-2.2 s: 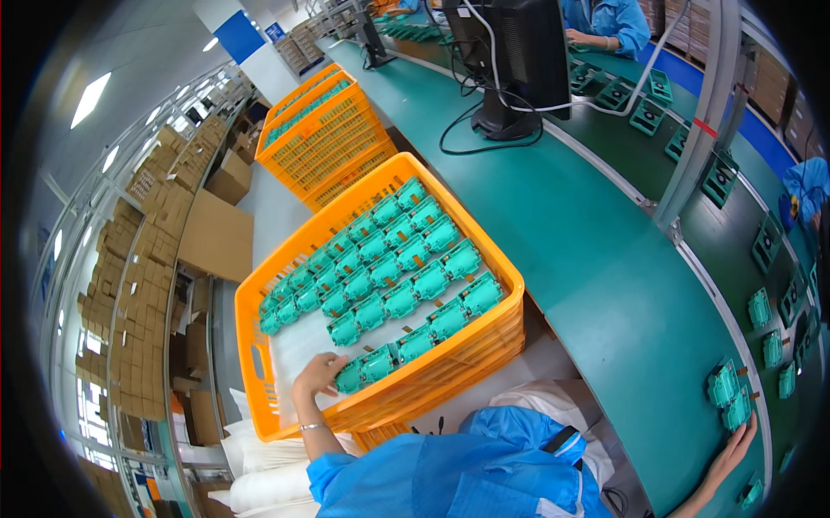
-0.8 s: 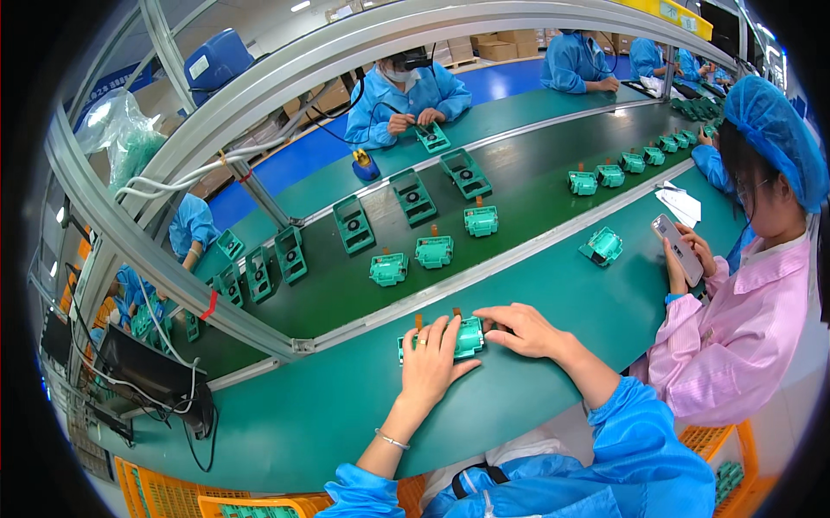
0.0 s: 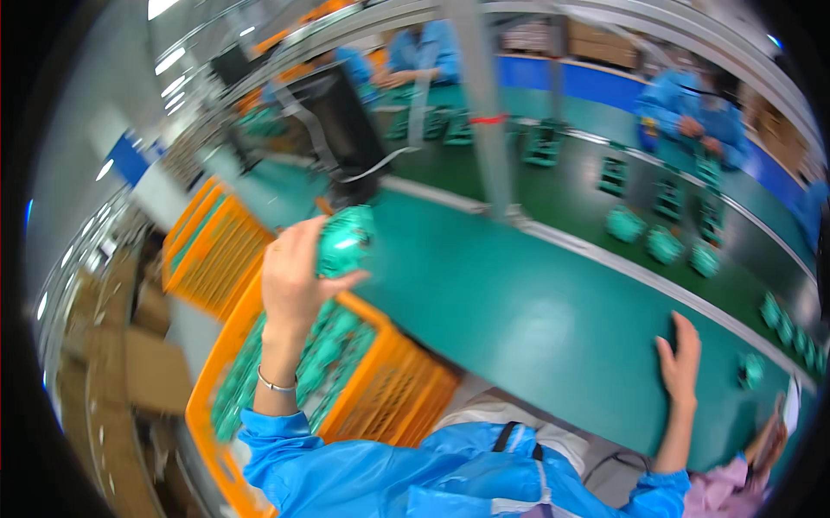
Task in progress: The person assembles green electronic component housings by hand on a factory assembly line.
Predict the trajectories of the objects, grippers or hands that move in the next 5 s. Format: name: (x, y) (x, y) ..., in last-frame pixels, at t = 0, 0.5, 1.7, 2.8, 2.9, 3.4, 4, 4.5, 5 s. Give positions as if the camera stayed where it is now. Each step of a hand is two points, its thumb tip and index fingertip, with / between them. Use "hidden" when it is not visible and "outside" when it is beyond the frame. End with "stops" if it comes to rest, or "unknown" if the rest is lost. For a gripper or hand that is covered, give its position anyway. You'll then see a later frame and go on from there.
pair of green plastic housings: (342, 242) (232, 439) (241, 426) hidden hidden hidden hidden hidden hidden
green plastic housing: (704, 259) (704, 259) (704, 259) (704, 259) (704, 259) (704, 259) (704, 259) (684, 256) (677, 260)
left hand: (352, 277)/(321, 229) (246, 446)/(220, 432) (272, 433)/(245, 410) (441, 292)/(467, 254) (505, 270)/(532, 228) (599, 244)/(600, 201) (607, 249)/(604, 209) (608, 251)/(610, 216) (619, 255)/(624, 220)
right hand: (663, 342)/(678, 315) (681, 334)/(687, 313) (682, 339)/(688, 318) (656, 346)/(674, 323) (655, 344)/(674, 320) (656, 341)/(677, 317) (676, 273)/(716, 246) (673, 276)/(693, 252) (667, 284)/(687, 252)

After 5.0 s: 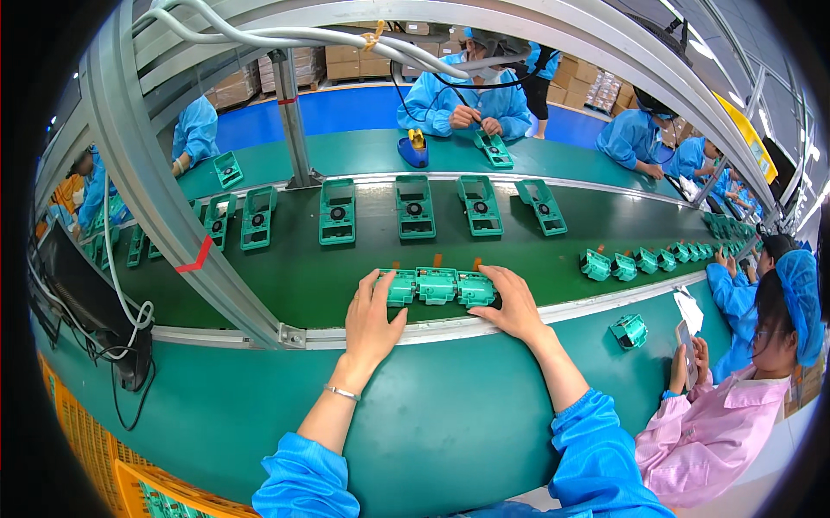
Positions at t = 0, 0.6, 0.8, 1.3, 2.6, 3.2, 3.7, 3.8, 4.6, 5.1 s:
green plastic housing: (398, 287) (413, 296) (415, 298) (414, 290) hidden hidden hidden hidden hidden hidden
green plastic housing: (436, 285) (451, 289) (453, 290) (446, 390) (452, 388) (445, 415) (429, 425) (439, 418) (422, 439) hidden
green plastic housing: (475, 289) (488, 279) (491, 280) (491, 368) hidden hidden (478, 394) (480, 393) (466, 423) hidden
left hand: (402, 313)/(391, 274) (418, 317)/(400, 270) (420, 319)/(404, 269) (427, 310)/(396, 261) unknown
right hand: (474, 311)/(483, 267) (448, 312)/(466, 264) (451, 312)/(469, 267) (454, 396)/(461, 355) (467, 394)/(459, 351) (453, 425)/(453, 377) (491, 368)/(496, 342) (501, 350)/(501, 333) (502, 349)/(484, 340) (506, 333)/(490, 323)

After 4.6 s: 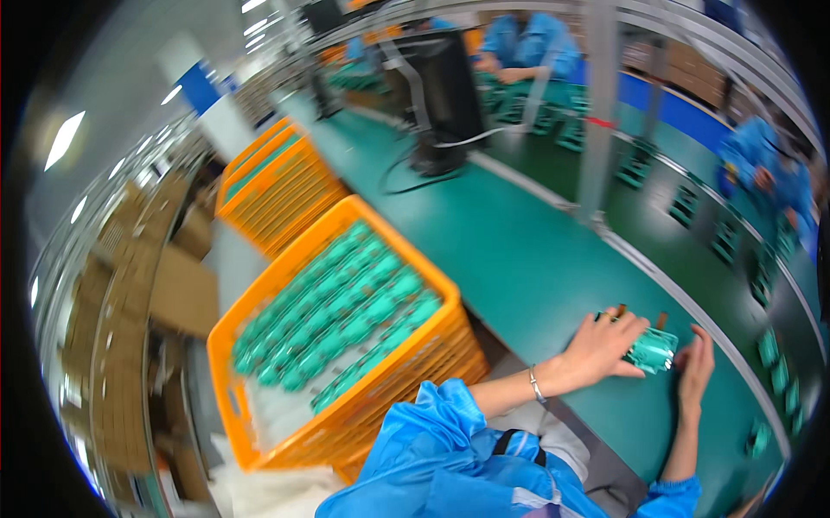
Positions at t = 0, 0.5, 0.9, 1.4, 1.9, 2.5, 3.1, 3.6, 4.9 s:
green plastic housing: (620, 337) (234, 363) hidden hidden hidden (246, 392) (249, 391) (249, 391) hidden
green plastic housing: (652, 350) (247, 354) (247, 383) (250, 387) (255, 392) (279, 400) (281, 397) (280, 397) hidden
left hand: (630, 373)/(634, 319) (262, 371)/(235, 349) (253, 399)/(230, 377) (252, 407)/(234, 382) (276, 407)/(257, 385) (294, 419)/(272, 384) (285, 417)/(273, 388) (279, 396)/(259, 384) (388, 266)/(386, 243)
right hand: (698, 338)/(691, 327) (704, 337)/(699, 324) (704, 338)/(700, 324) (702, 339)/(698, 325) (701, 339)/(698, 327) (700, 341)/(697, 328) (698, 341)/(695, 329) (698, 343)/(694, 330) (674, 341)/(675, 333)

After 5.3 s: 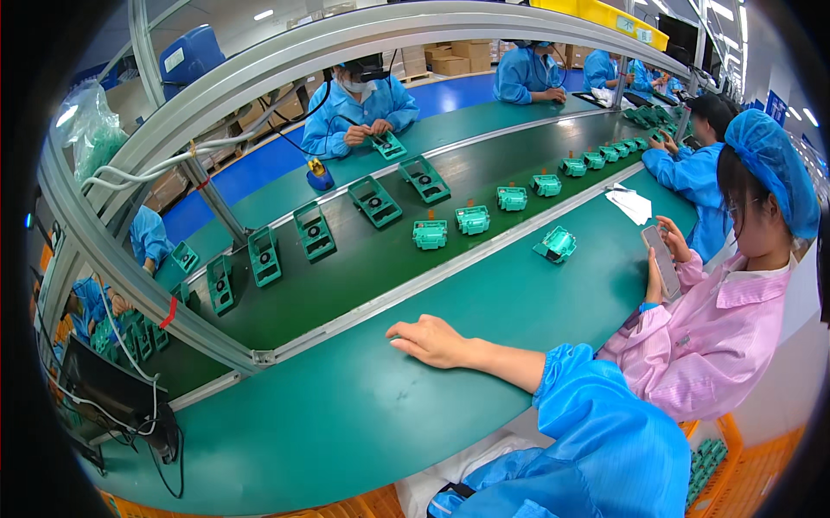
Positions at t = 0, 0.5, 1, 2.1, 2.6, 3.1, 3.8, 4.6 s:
green plastic housing: (472, 219) (472, 219) (472, 219) (472, 219) (472, 219) (384, 251) (364, 260) (349, 334)
green plastic housing: (511, 198) (511, 198) (511, 198) (501, 198) (473, 213) (416, 240) (390, 246) (374, 306)
left hand: outside (320, 349)/(301, 327) (349, 328)/(345, 319) (361, 325)/(358, 316) (363, 321)/(360, 312) (356, 319)/(350, 309) (362, 316)/(357, 306) (289, 333)/(283, 325)
right hand: (393, 345)/(391, 338) (391, 349)/(388, 336) (416, 302)/(413, 283) (490, 198)/(516, 187) (468, 216)/(484, 198) (430, 254)/(428, 224) (376, 277)/(373, 233) (376, 349)/(355, 308)

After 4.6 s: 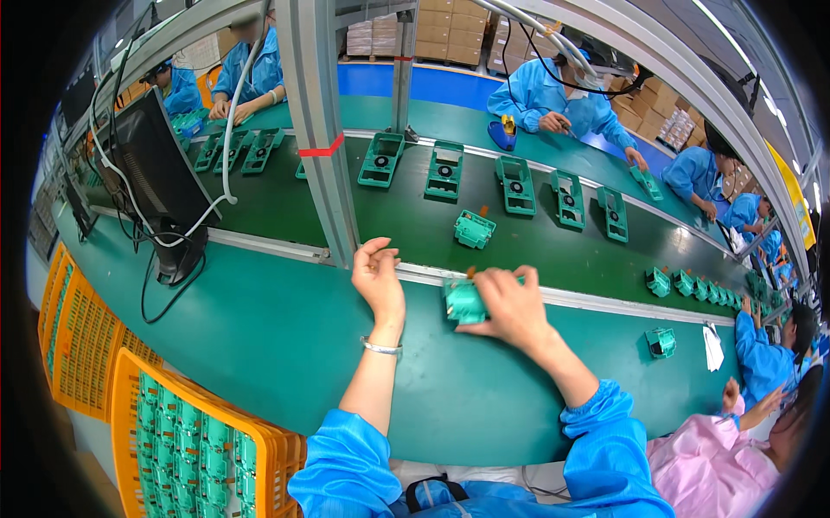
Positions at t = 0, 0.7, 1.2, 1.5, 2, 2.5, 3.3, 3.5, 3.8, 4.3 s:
green plastic housing: (473, 229) (479, 228) (532, 258) (539, 315) (534, 335) stops
green plastic housing: (464, 300) (447, 329) stops
green plastic housing: (506, 291) (493, 332) stops
green plastic housing: (661, 342) (661, 342) (661, 342) (661, 342) (661, 342) (643, 330) (574, 329) (571, 328) (571, 335) (571, 335)
left hand: (389, 253)/(389, 241) (390, 248)/(393, 241) (392, 247)/(395, 239) (421, 250)/(421, 245) (434, 258)/(436, 252) stops
right hand: (465, 327)/(480, 278) (467, 244)/(493, 215) (527, 282)/(538, 251) (529, 343)/(542, 293) (579, 314)/(615, 274) (626, 335)/(657, 322) (568, 357)/(592, 311) (572, 348)/(590, 311) (628, 293)/(665, 288) (644, 270)/(669, 278)

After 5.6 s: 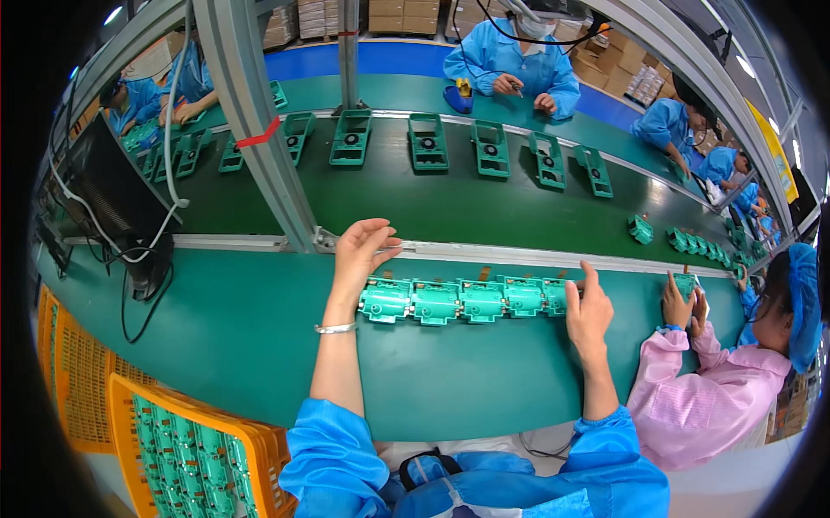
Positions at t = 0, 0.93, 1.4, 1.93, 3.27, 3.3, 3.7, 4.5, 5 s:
green plastic housing: (385, 300) (385, 300) (385, 300) (395, 278) hidden hidden hidden outside outside
green plastic housing: (434, 302) (434, 302) (434, 302) (454, 283) outside outside outside stops
left hand: (383, 229)/(386, 222) (380, 227)/(383, 221) (459, 293)/(438, 253) (453, 315)/(434, 270) outside outside outside outside outside
right hand: (566, 283)/(584, 264) (419, 470)/(392, 448) (410, 468)/(414, 455) (408, 459)/(415, 445) (408, 454)/(411, 450) (408, 454)/(411, 450) (408, 450)/(407, 448) stops

